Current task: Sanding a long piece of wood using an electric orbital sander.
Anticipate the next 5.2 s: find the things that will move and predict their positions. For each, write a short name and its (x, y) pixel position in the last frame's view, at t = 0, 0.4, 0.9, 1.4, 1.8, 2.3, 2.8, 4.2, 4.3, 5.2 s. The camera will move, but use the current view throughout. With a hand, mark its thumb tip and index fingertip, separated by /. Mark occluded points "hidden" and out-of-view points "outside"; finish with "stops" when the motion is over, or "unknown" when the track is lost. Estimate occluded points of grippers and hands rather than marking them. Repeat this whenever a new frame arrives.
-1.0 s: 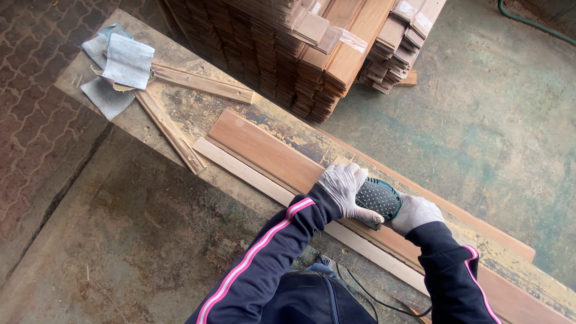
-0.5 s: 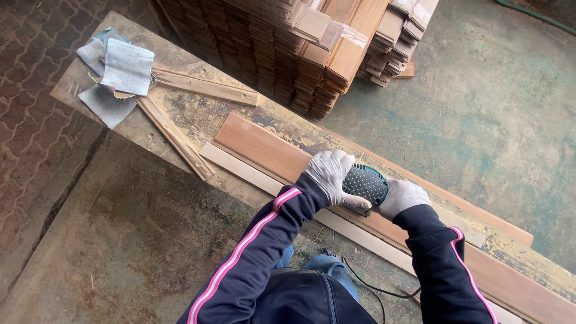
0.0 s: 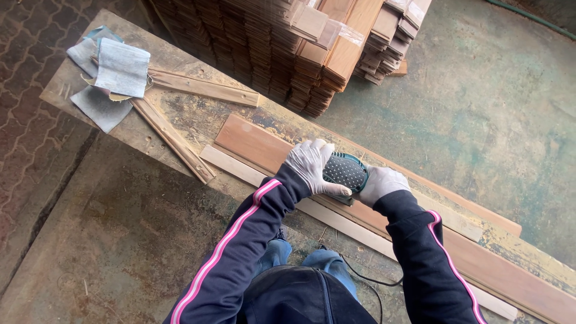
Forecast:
teal electric orbital sander: (344, 173) (334, 173) (361, 197) (393, 216) (370, 202) (327, 173) (284, 143) (314, 171) (330, 183) (368, 204)
left hand: (347, 197)/(328, 154) (339, 193)/(323, 145) (366, 221)/(347, 168) (382, 190)/(376, 193) (361, 175)/(357, 178) (314, 142)/(312, 146) (268, 111)/(272, 119) (301, 140)/(307, 146) (318, 151)/(322, 156) (322, 190)/(328, 176)
right hand: (351, 190)/(363, 179) (348, 191)/(356, 183) (372, 214)/(378, 202) (401, 230)/(409, 217) (383, 218)/(385, 203) (345, 191)/(348, 184) (304, 162)/(310, 158) (333, 195)/(334, 181) (349, 204)/(350, 189) (378, 244)/(396, 222)

